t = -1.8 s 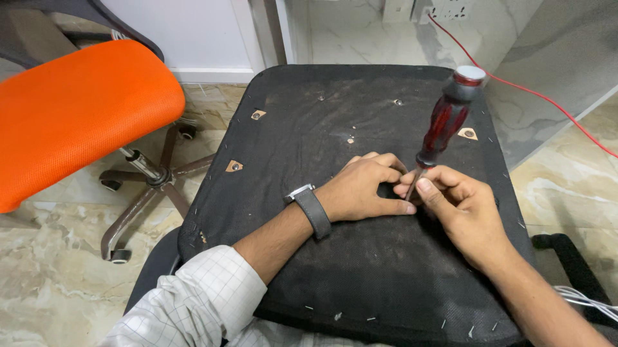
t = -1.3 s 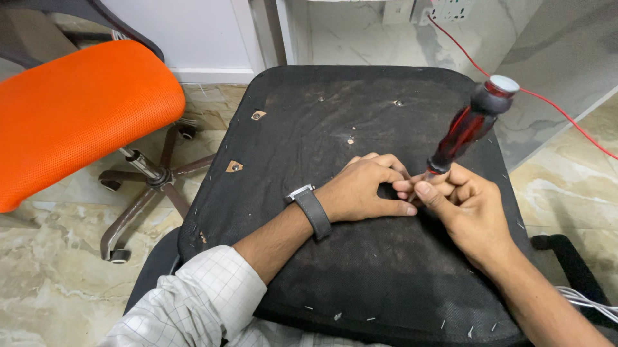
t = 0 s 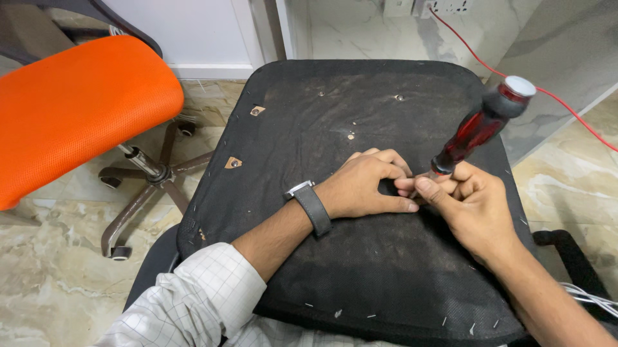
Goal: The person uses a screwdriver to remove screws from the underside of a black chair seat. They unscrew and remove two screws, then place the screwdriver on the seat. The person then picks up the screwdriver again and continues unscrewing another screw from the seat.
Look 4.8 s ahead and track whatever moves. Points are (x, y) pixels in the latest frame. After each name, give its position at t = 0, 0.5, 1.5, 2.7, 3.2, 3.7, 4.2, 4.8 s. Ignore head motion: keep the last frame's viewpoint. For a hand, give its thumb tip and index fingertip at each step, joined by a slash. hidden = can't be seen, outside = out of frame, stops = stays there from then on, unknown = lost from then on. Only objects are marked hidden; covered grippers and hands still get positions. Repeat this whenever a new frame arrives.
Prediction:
red and black screwdriver: (464, 143) (461, 141) (447, 128) (449, 136) (439, 130) (449, 142) (447, 146) (440, 135)
right hand: (424, 181)/(420, 180) (425, 182)/(426, 176) (420, 181)/(413, 175) (421, 183)/(419, 182) (421, 183)/(414, 176) (417, 188)/(416, 178) (414, 185)/(426, 192) (421, 185)/(409, 184)

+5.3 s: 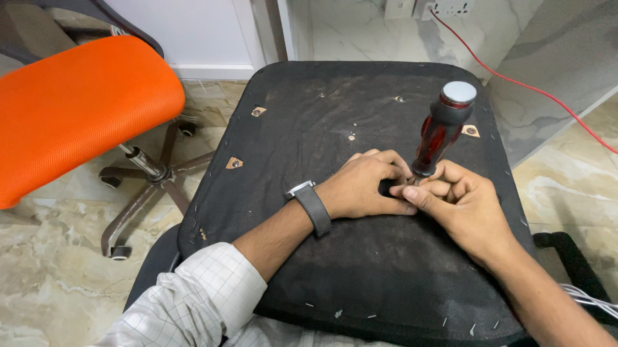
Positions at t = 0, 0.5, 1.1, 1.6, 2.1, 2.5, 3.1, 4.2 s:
red and black screwdriver: (433, 145) (439, 137) (435, 133) (441, 134) (448, 141) (447, 133) (450, 128) (465, 135)
right hand: (413, 190)/(414, 189) (419, 186)/(418, 182) (420, 183)/(418, 182) (419, 185)/(421, 184) (416, 186)/(419, 183) (419, 184)/(412, 181) (423, 178)/(415, 177) (425, 179)/(426, 179)

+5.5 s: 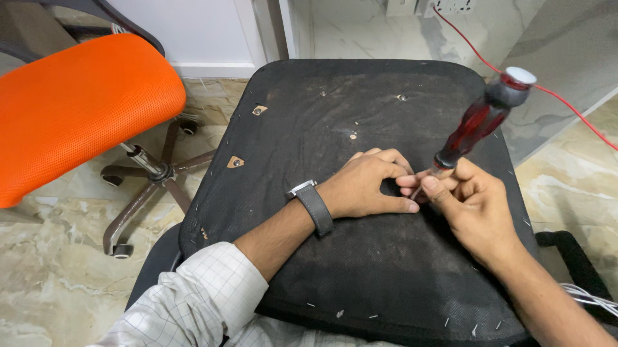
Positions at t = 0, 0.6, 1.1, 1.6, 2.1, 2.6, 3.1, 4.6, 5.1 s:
red and black screwdriver: (465, 136) (440, 139) (441, 131) (451, 135) (447, 129) (458, 130) (461, 138) (468, 129) (472, 125)
right hand: (429, 179)/(425, 181) (421, 185)/(412, 187) (423, 183)/(422, 183) (421, 184)/(420, 181) (424, 180)/(411, 181) (422, 180)/(413, 180) (420, 185)/(421, 187) (434, 176)/(417, 173) (437, 173)/(424, 170)

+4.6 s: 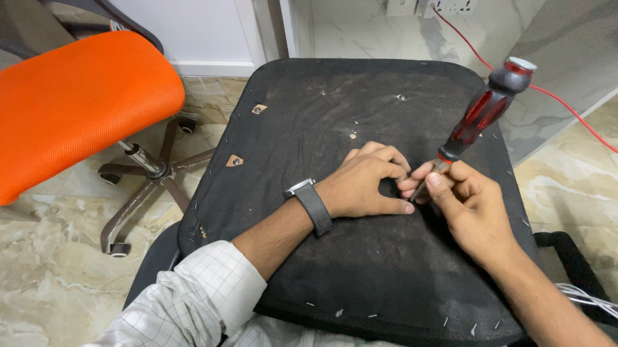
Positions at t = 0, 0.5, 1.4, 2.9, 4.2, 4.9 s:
red and black screwdriver: (467, 129) (471, 125) (489, 119) (460, 143) (452, 151) (447, 165)
left hand: (409, 214)/(402, 194) (416, 218)/(402, 199) (411, 208)/(398, 200) (382, 189)/(401, 197) (397, 207)/(401, 199) (397, 210)/(412, 198)
right hand: (433, 176)/(416, 173) (436, 173)/(423, 170) (446, 167)/(438, 168) (418, 190)/(414, 183) (413, 190)/(414, 184) (407, 200)/(412, 191)

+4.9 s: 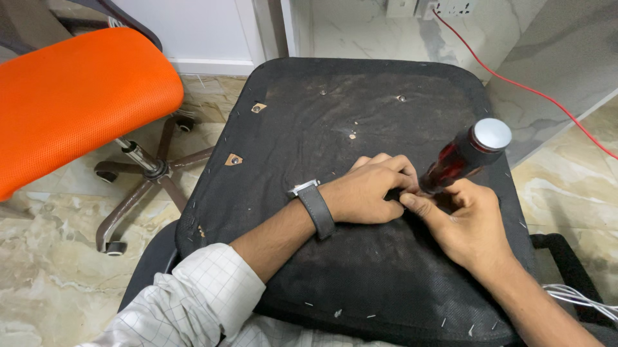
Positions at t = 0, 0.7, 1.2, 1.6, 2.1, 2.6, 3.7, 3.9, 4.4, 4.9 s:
red and black screwdriver: (449, 167) (412, 157) (443, 142) (455, 151) (454, 145) (481, 123) (492, 121) (489, 121) (498, 123) (509, 124)
silver screw: hidden hidden (409, 209) (408, 208) hidden hidden hidden (409, 204) (402, 198) (398, 192)
left hand: (398, 212)/(413, 199) (399, 211)/(411, 192) (397, 214)/(402, 198) (398, 213)/(404, 195) (415, 213)/(407, 194) (411, 209)/(403, 197) (419, 199)/(401, 198) (421, 213)/(403, 200) (415, 201)/(394, 199) (399, 174)/(377, 188)
right hand: (409, 202)/(414, 193) (407, 199)/(410, 190) (414, 194)/(411, 194) (421, 194)/(416, 186) (420, 189)/(412, 185) (441, 175)/(441, 179) (447, 171)/(443, 177) (446, 170)/(446, 178) (448, 170)/(448, 178) (451, 169)/(449, 173)

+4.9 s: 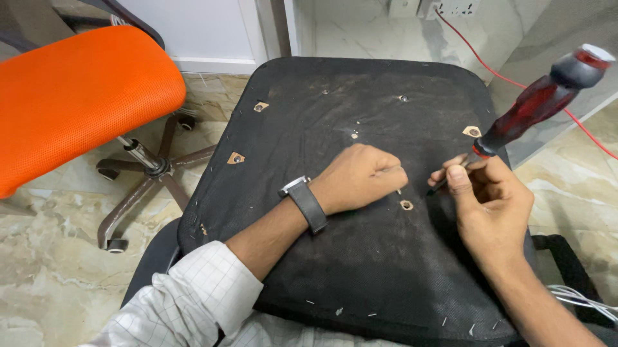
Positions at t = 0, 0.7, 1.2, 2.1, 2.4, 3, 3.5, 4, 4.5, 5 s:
red and black screwdriver: (512, 123) (502, 128) (503, 129) (503, 127) (502, 127) (503, 128) (510, 127) (566, 121) (604, 101) (539, 106)
silver screw: (399, 191) (394, 193) (404, 200) (395, 191) (398, 193) (398, 188) (394, 190) (393, 195) (386, 188) (380, 182)
left hand: (401, 173)/(378, 187) (409, 199)/(378, 203) (416, 206)/(398, 201) (409, 195)/(388, 202) (411, 198)/(393, 201) (415, 190)/(395, 194) (410, 193)/(388, 205) (413, 200)/(395, 205) (383, 182)/(373, 171) (329, 173)/(325, 155)
right hand: (452, 168)/(451, 172) (446, 171)/(443, 173) (446, 171)/(442, 173) (446, 170)/(443, 171) (444, 172)/(442, 170) (444, 172)/(441, 172) (449, 169)/(446, 171) (490, 152)/(494, 166) (533, 136)/(532, 155) (500, 155)/(492, 162)

